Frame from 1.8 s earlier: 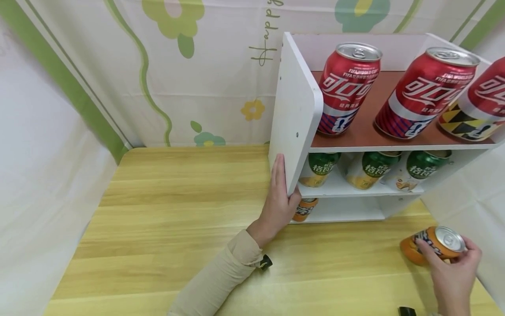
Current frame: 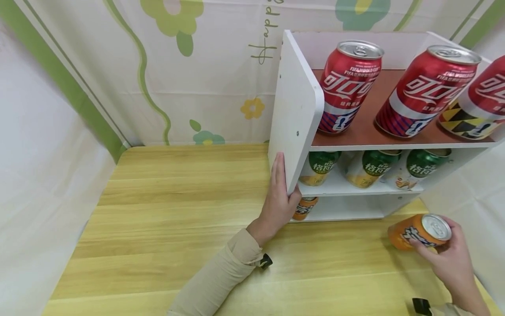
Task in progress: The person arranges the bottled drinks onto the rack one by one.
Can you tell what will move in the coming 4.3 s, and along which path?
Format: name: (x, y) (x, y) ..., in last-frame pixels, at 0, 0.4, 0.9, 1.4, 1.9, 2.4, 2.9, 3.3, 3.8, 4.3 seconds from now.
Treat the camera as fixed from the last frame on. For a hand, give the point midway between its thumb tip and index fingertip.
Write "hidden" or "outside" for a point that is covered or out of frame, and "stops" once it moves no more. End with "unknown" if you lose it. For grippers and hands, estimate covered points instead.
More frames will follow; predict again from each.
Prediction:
orange Fanta can: (418, 232) (402, 225) (381, 216) (364, 211) (350, 207) (343, 206) stops
right hand: (427, 231) (405, 223) (385, 216) (366, 208) (353, 200) (347, 199) stops

